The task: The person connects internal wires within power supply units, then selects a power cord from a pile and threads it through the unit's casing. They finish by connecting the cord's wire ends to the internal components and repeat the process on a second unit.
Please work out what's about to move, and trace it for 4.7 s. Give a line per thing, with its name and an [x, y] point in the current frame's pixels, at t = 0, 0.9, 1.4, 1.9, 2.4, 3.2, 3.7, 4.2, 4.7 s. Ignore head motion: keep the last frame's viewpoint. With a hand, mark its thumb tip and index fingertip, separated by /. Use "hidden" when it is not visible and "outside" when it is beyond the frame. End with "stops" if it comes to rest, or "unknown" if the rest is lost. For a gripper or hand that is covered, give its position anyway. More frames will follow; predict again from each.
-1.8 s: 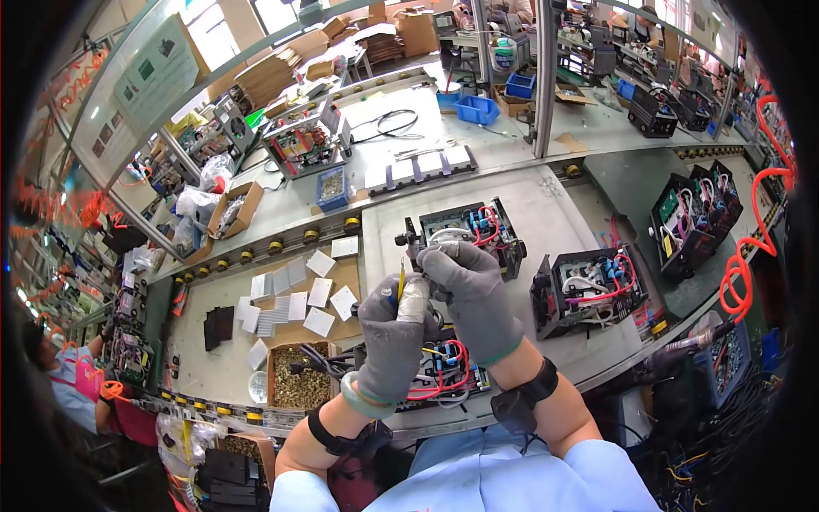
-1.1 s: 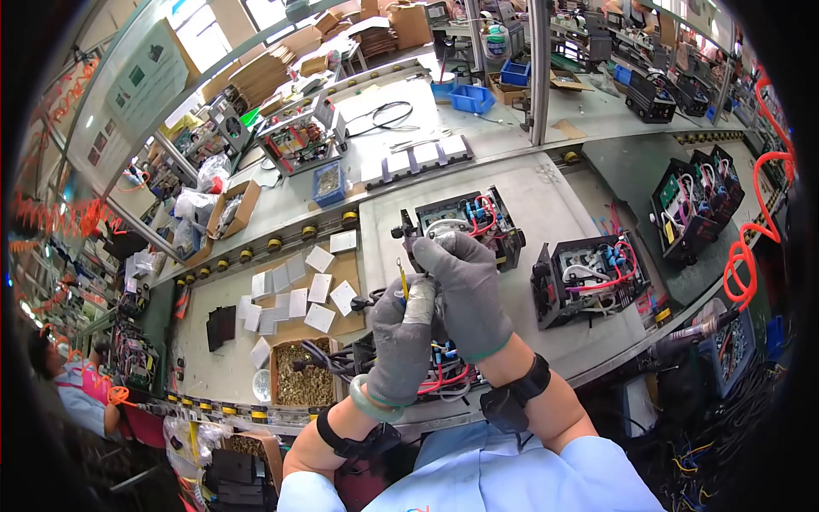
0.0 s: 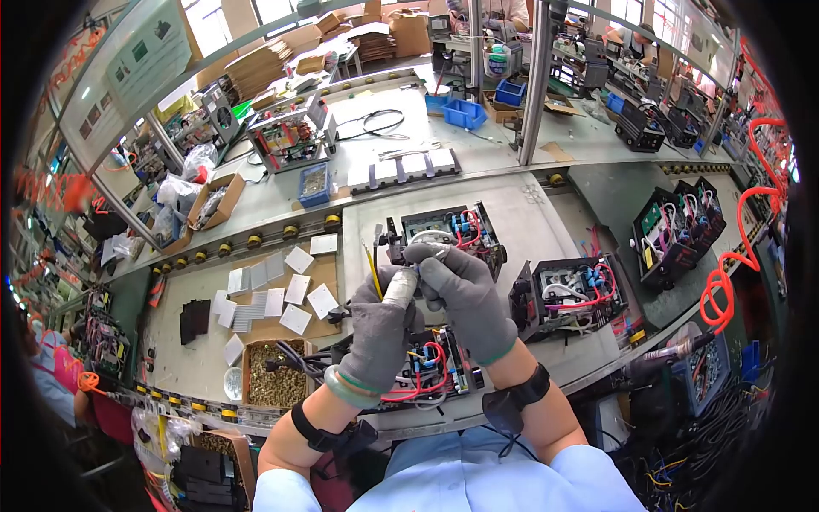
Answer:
black power cord: [351, 315] [356, 345] [344, 314] [390, 332] [371, 347] [354, 330] [346, 317] [349, 309] [349, 310]
left hand: [410, 270]/[414, 281] [423, 288]/[424, 302] [418, 294]/[429, 273] [404, 280]/[414, 255] [397, 287]/[395, 264] [371, 261]/[372, 259] [364, 252]/[362, 255] [369, 251]/[368, 251] [368, 249]/[371, 254]
right hand: [425, 261]/[409, 262] [424, 262]/[425, 270] [420, 271]/[410, 248] [408, 267]/[402, 244] [406, 273]/[400, 254] [385, 259]/[389, 246] [410, 239]/[408, 232] [403, 242]/[402, 228] [402, 235]/[402, 229]

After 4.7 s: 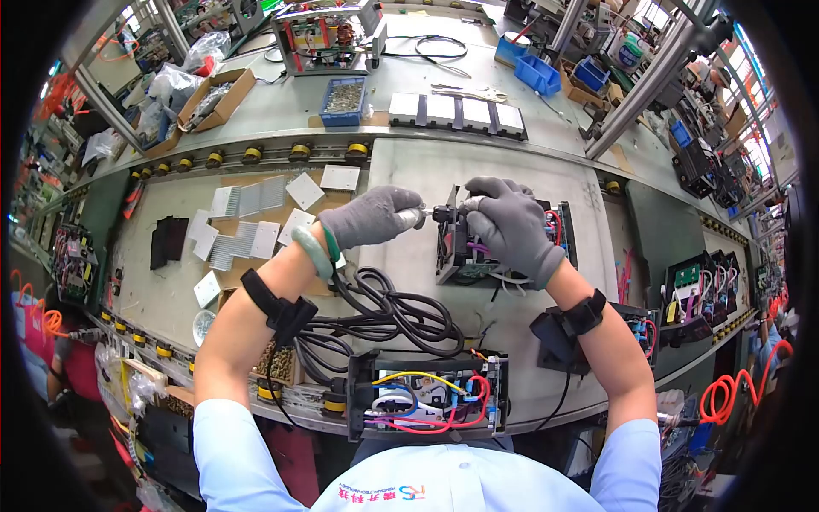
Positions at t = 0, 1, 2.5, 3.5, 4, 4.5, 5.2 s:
black power cord: [371, 294] [369, 291] [386, 294] [394, 301] [356, 302] [360, 306] [370, 307]
left hand: [416, 220]/[415, 224] [415, 213]/[416, 228] [412, 214]/[416, 213] [395, 239]/[406, 239] [399, 205]/[403, 205] [412, 210]/[423, 219] [418, 211]/[422, 218]
right hand: [473, 220]/[471, 208] [465, 219]/[466, 210] [460, 225]/[459, 212] [463, 212]/[472, 215] [494, 208]/[498, 211] [498, 214]/[501, 214] [511, 214]/[515, 219]

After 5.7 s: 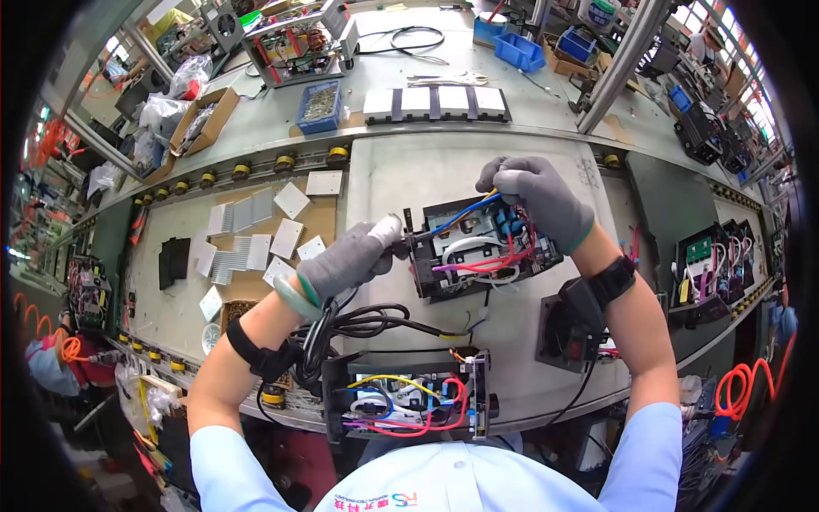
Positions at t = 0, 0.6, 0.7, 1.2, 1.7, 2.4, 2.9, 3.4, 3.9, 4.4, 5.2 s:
black power cord: [320, 333] [330, 320] [331, 318] [319, 334] [326, 333] [340, 318] [326, 341] [321, 344] [319, 354] [318, 379] [375, 316]
open black power supply unit: [481, 246] [481, 246] [483, 246] [481, 247] [480, 249] [482, 259] [491, 256] [487, 258] [487, 258] [487, 258] [498, 248]
left hand: [395, 221]/[398, 256] [403, 242]/[398, 257] [409, 238]/[404, 260] [405, 252]/[395, 237] [387, 254]/[389, 241] [456, 226]/[448, 217] [442, 184]/[441, 185] [450, 187]/[440, 195] [444, 200]/[439, 200] [460, 239]/[445, 243] [445, 317]/[438, 311]
right hand: [499, 183]/[504, 199] [491, 179]/[486, 194] [493, 178]/[486, 194] [498, 179]/[493, 197] [486, 182]/[489, 198] [471, 214]/[460, 191] [433, 218]/[430, 207] [442, 214]/[434, 204] [452, 212]/[446, 210] [442, 257]/[430, 258] [455, 311]/[448, 292]

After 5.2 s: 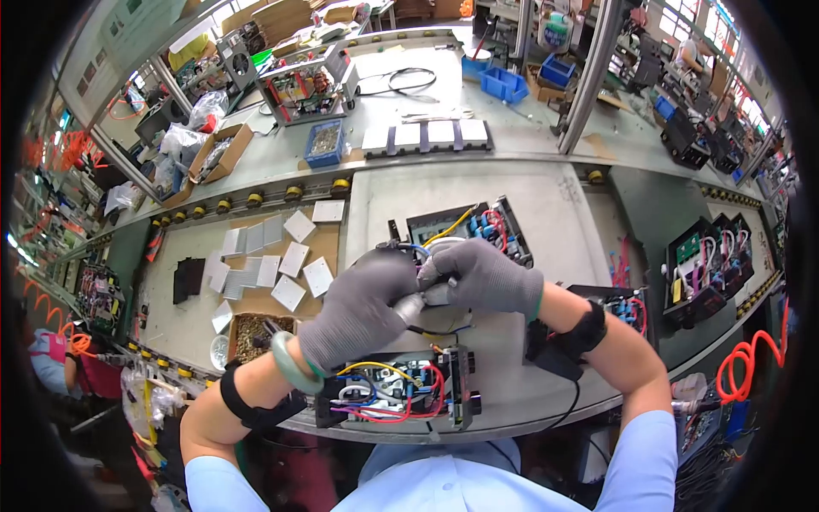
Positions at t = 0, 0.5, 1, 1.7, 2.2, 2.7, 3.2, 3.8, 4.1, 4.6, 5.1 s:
black power cord: [358, 301] [330, 326] [331, 315] [337, 295] [329, 292] [339, 290] [348, 289] [343, 275] [338, 279] [320, 329] [320, 329]
black power cord: [422, 330] [422, 330] [422, 330] [422, 330] [422, 330] [422, 330] [422, 330] [422, 330] [422, 330] [362, 323] [390, 322]
left hand: [416, 302]/[410, 297] [411, 279]/[401, 283] [402, 280]/[401, 271] [411, 281]/[414, 278] [441, 267]/[417, 265] [427, 268]/[418, 262] [413, 288]/[392, 285] [404, 295]/[392, 274] [408, 295]/[402, 272] [298, 279]/[297, 289] [282, 318]/[282, 317]
right hand: [427, 298]/[421, 284] [444, 256]/[448, 255] [436, 262]/[445, 261] [432, 265]/[433, 261] [425, 259]/[421, 246] [439, 262]/[439, 256] [441, 257]/[440, 254] [443, 260]/[442, 256] [438, 260]/[436, 256] [430, 332]/[440, 328] [509, 295]/[507, 299]

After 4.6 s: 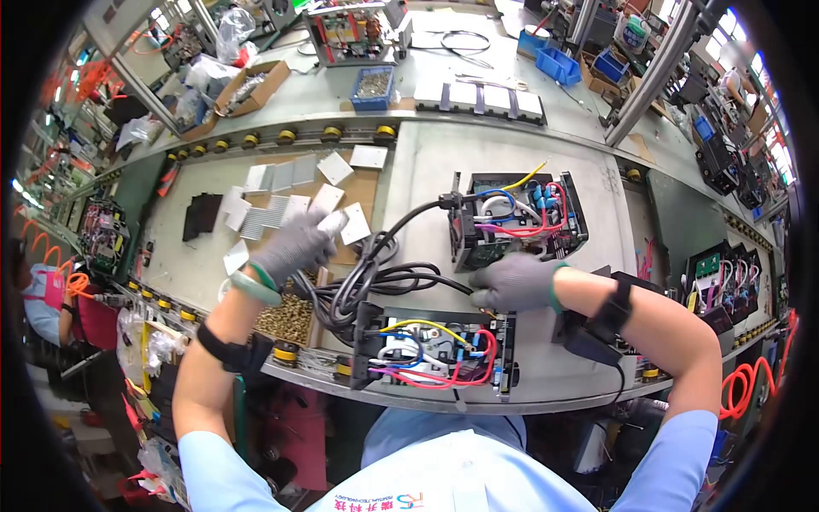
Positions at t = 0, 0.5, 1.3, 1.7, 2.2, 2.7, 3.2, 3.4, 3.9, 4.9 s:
black power cord: [358, 279] [358, 279] [383, 212] [447, 234] stops
black power cord: [409, 278] [455, 280] [524, 303] [501, 298] [514, 305] [528, 308] [537, 308] [561, 318] [566, 318] [636, 360]
black power cord: [322, 307] [322, 307] [322, 307] [322, 307] [330, 325] [406, 231] [402, 241] [412, 250] [461, 300] [461, 300]
left hand: [345, 221]/[339, 233] [314, 263]/[311, 263] [387, 210]/[389, 205] [439, 181]/[446, 182] [319, 303]/[350, 318] [398, 234]/[398, 225] [381, 245]/[378, 230] [529, 241]/[537, 207] [588, 343]/[588, 327] [636, 320]/[631, 328]
right hand: [478, 295]/[485, 293] [577, 269]/[570, 272] [585, 340]/[591, 325] [585, 336]/[596, 322] [589, 332]/[596, 321] [588, 334]/[598, 322] [600, 334]/[604, 315] [598, 294]/[601, 288] [659, 320]/[659, 320] [649, 293]/[630, 274]

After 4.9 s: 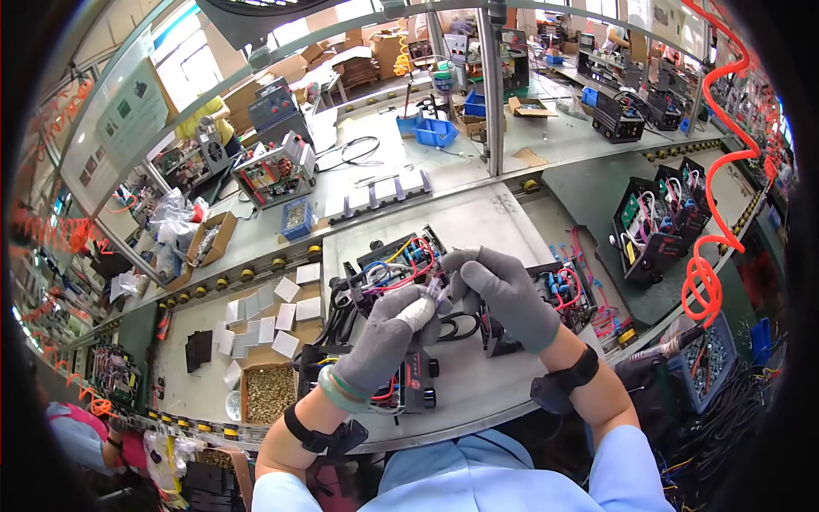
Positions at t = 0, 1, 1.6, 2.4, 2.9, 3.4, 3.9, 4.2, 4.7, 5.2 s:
black power cord: [450, 325] [442, 326] [433, 331] [434, 333] [439, 332] [438, 331] [451, 322] [433, 319] [435, 332] [443, 330]
left hand: [431, 298]/[449, 306] [427, 307]/[430, 313] [433, 318]/[440, 315] [427, 317]/[438, 316] [427, 318]/[442, 324] [427, 319]/[439, 322] [437, 318]/[449, 324] [458, 323]/[456, 301] [432, 299]/[442, 308] [434, 307]/[439, 314]
right hand: [460, 275]/[443, 271] [444, 296]/[433, 296] [438, 302]/[436, 294] [426, 297]/[420, 296] [432, 301]/[417, 296] [425, 302]/[424, 297] [465, 268]/[456, 266] [456, 289]/[451, 286] [459, 293]/[458, 287] [444, 298]/[429, 290]

